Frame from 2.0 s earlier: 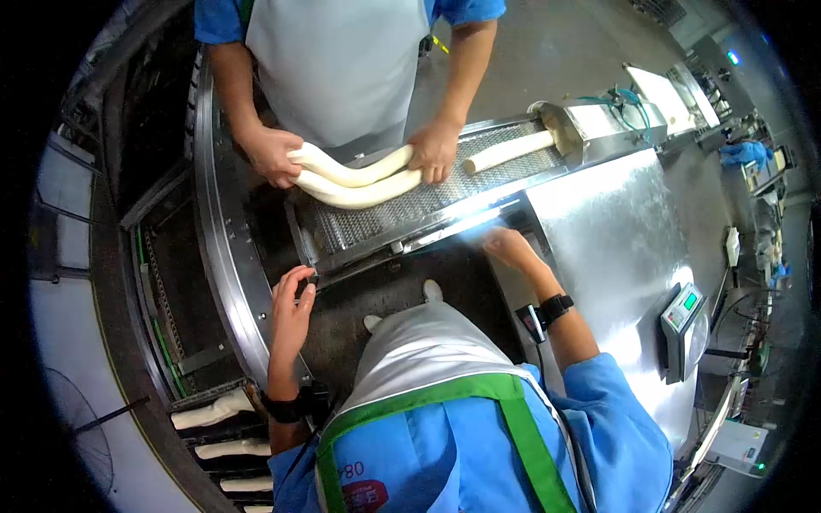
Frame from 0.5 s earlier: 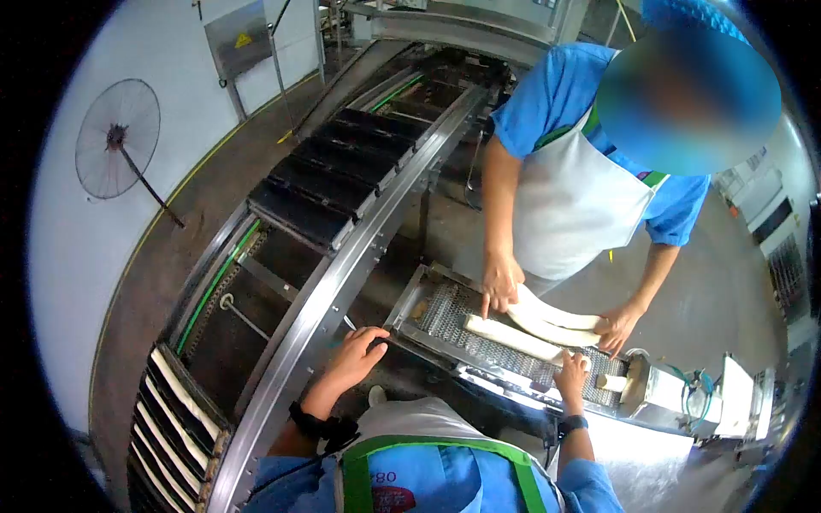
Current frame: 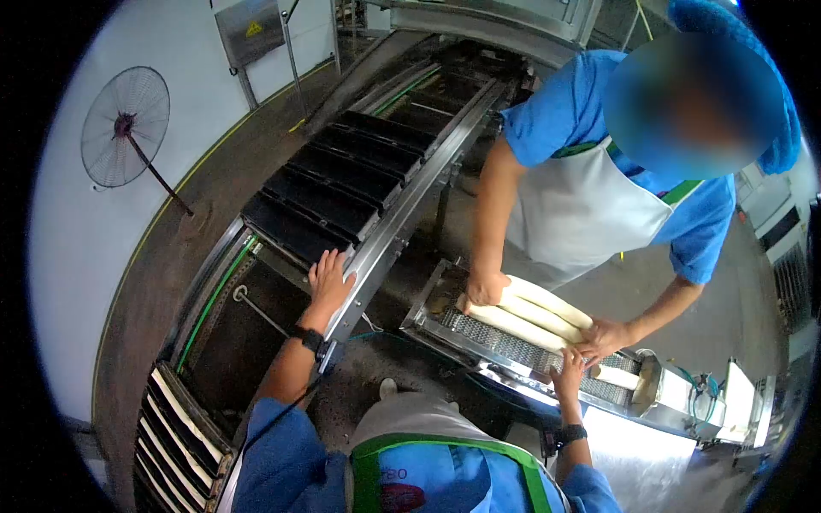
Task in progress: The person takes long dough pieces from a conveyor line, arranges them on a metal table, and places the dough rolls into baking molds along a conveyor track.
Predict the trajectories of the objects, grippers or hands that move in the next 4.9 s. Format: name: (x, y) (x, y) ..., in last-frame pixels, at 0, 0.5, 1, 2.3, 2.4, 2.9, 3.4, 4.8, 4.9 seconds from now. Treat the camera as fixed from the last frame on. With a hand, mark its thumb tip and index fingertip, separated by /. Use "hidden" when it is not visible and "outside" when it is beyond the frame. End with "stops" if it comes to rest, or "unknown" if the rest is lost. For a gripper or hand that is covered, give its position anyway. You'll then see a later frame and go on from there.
black baking mold tray: (336, 182) (301, 238) (241, 330) (231, 341) stops
long dough roll: (618, 377) (618, 377) (618, 377) (559, 344) (555, 342) (613, 436) (600, 466) (610, 471) (609, 470)
long dough roll: hidden hidden hidden (634, 391) (634, 391) (634, 391) (634, 391) (557, 349) (552, 346)
left hand: (351, 277)/(340, 255) (280, 333)/(272, 345) (376, 302)/(372, 297) (494, 330)/(505, 311) (489, 325)/(500, 308) (576, 392)/(586, 381) (598, 393)/(610, 384) (527, 341)/(542, 326) (525, 340)/(536, 324)
right hand: (553, 372)/(565, 350) (563, 348)/(567, 331) (559, 363)/(562, 352) (583, 356)/(584, 348) (576, 355)/(580, 345) (594, 464)/(603, 457) (582, 508)/(590, 505) (576, 503)/(600, 496) (577, 503)/(599, 496)

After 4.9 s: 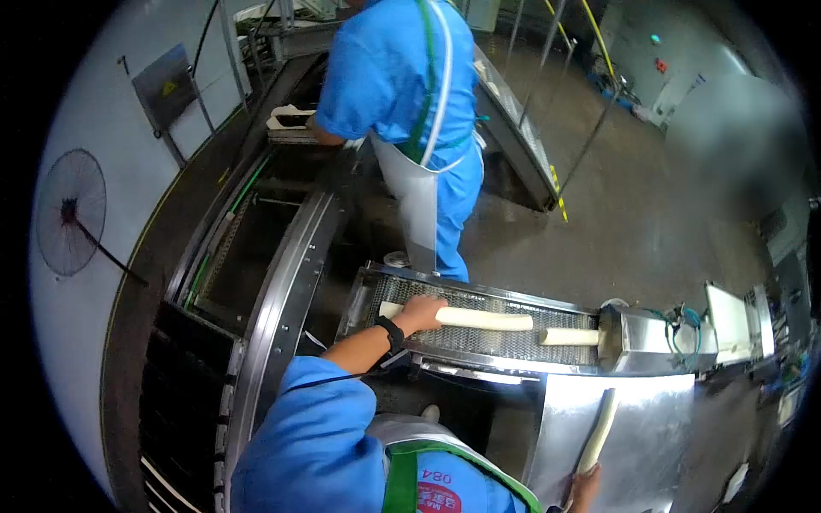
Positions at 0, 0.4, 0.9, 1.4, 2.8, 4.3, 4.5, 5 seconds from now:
long dough roll: (598, 433) (597, 431) (591, 439) (600, 415) (415, 264) (257, 195) (257, 199) (256, 192)
long dough roll: (457, 317) (437, 312) (405, 296) (364, 297) (266, 183) (277, 174) stops
left hand: (437, 322)/(445, 304) (440, 307)/(441, 302) (403, 280)/(403, 274) (357, 287)/(365, 273) (243, 176)/(246, 174) (163, 329)/(165, 329) (167, 332)/(169, 334) (183, 294)/(184, 292)
right hand: (577, 477)/(599, 463) (577, 470)/(595, 455) (579, 465)/(591, 452) (572, 423)/(593, 406) (413, 261)/(419, 257) (244, 191)/(244, 189) (234, 193)/(234, 191) (253, 175)/(249, 180)

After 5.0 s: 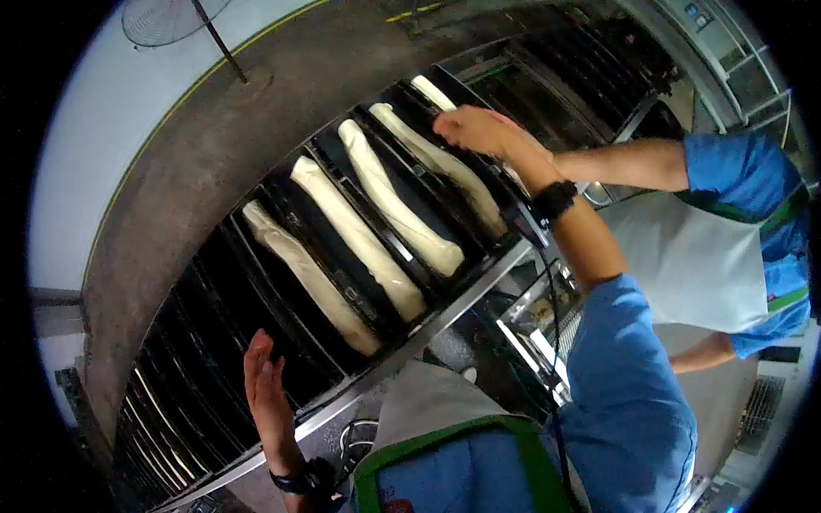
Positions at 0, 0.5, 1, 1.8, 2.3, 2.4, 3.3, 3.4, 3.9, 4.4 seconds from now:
long dough roll: (443, 164) (447, 169) (492, 157) hidden hidden hidden hidden hidden hidden hidden
long dough roll: hidden hidden hidden (634, 460) (640, 464) (636, 473) (635, 480) (645, 474) (652, 454) (646, 460)
long dough roll: hidden hidden hidden (670, 354) (662, 340) (668, 341) (636, 455) (644, 450) (652, 444) (644, 450)
long dough roll: hidden hidden hidden (706, 420) (706, 420) (706, 420) (706, 420) (706, 420) (706, 420) (677, 349)
left hand: (264, 365)/(261, 339) (412, 291)/(414, 271) (534, 248)/(528, 233) (650, 320)/(659, 308) (656, 319)/(668, 311) (671, 332)/(666, 327) (661, 428)/(657, 426) (665, 417)/(660, 417) (665, 346)/(657, 347) (648, 319)/(659, 298)
right hand: (451, 130)/(438, 132) (494, 232)/(494, 220) (616, 275)/(613, 263) (600, 479)/(609, 482) (626, 465)/(635, 470) (623, 476)/(626, 483) (612, 472)/(628, 482) (624, 463)/(641, 473) (635, 451)/(648, 460) (614, 465)/(632, 465)

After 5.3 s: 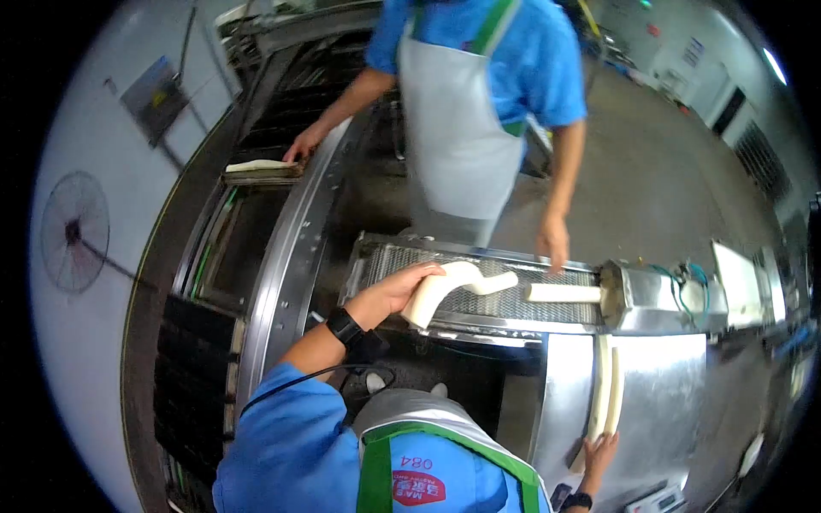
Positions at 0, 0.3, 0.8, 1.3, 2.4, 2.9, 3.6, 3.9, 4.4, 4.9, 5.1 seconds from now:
long dough roll: (614, 395) (613, 393) (592, 382) (306, 258) (237, 262) (236, 278) (236, 278) (231, 273) (230, 279) (223, 280) (223, 280)
long dough roll: (599, 392) (597, 390) (573, 384) (230, 258) (220, 294) (214, 310) stops
long dough roll: (455, 277) (367, 270) (168, 205) (216, 262) (212, 330) (204, 348) (207, 338) (234, 369) (207, 342) stops
left hand: (442, 268)/(449, 274) (352, 263)/(364, 251) (181, 182)/(181, 179) (232, 255)/(230, 253) (209, 331)/(201, 325) (220, 348)/(215, 347) (192, 329)/(194, 330) (194, 346)/(193, 348) (192, 290)/(191, 286) (281, 244)/(280, 238) (284, 231)/(281, 233)
right hand: (586, 444)/(604, 436) (588, 437)/(608, 424) (585, 414)/(595, 400) (354, 226)/(368, 207) (263, 273)/(254, 259) (248, 333)/(231, 327) (249, 328)/(239, 325) (261, 287)/(253, 285) (255, 294)/(256, 286) (354, 216)/(355, 212) (438, 219)/(441, 216)

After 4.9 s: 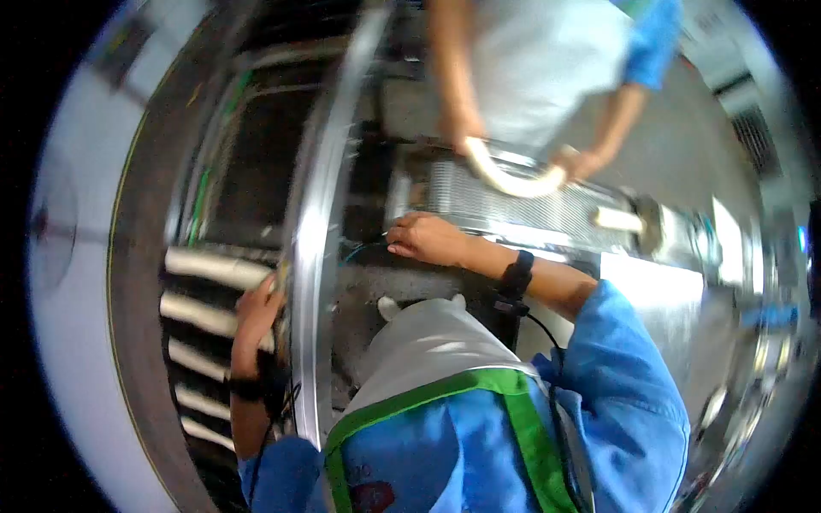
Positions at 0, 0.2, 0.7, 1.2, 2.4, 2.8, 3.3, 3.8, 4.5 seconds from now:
left hand: (281, 292)/(274, 273) (283, 277)/(275, 269) (526, 247)/(518, 227) (496, 276)/(489, 261) (510, 268)/(495, 254) (432, 246)/(408, 222) (350, 242)/(328, 221) (352, 246)/(326, 216) (345, 247)/(317, 210)
right hand: (396, 251)/(394, 239) (510, 246)/(511, 237) (569, 223)/(575, 202) (607, 296)/(624, 288) (612, 289)/(630, 277) (620, 286)/(632, 274) (611, 299)/(622, 289) (615, 285)/(623, 271) (621, 315)/(633, 303)

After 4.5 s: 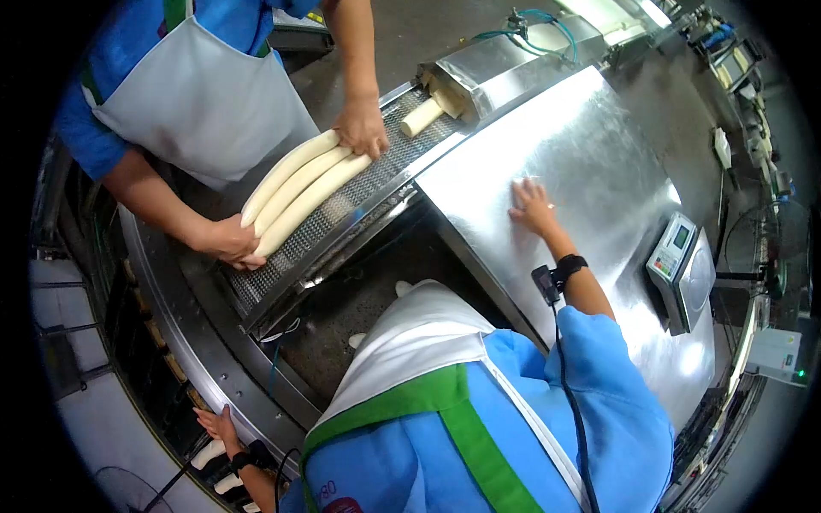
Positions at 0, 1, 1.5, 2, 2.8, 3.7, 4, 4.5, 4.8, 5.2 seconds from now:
long dough roll: (422, 117) (422, 117) (366, 153) (314, 147) (512, 190) (526, 231) (520, 216) (526, 212) (523, 196) (540, 186)
left hand: (224, 408)/(192, 408) (225, 405)/(194, 408) (235, 406)/(201, 409) (248, 422)/(217, 424) (240, 387)/(218, 385) (251, 392)/(222, 385) unknown
right hand: (511, 213)/(514, 183) (493, 193)/(500, 161) (336, 206)/(309, 190) (293, 168)/(295, 151) (553, 205)/(575, 187) (498, 198)/(498, 187) (500, 187)/(497, 182) (500, 200)/(508, 184) (510, 177)/(523, 183) (550, 218)/(558, 194)

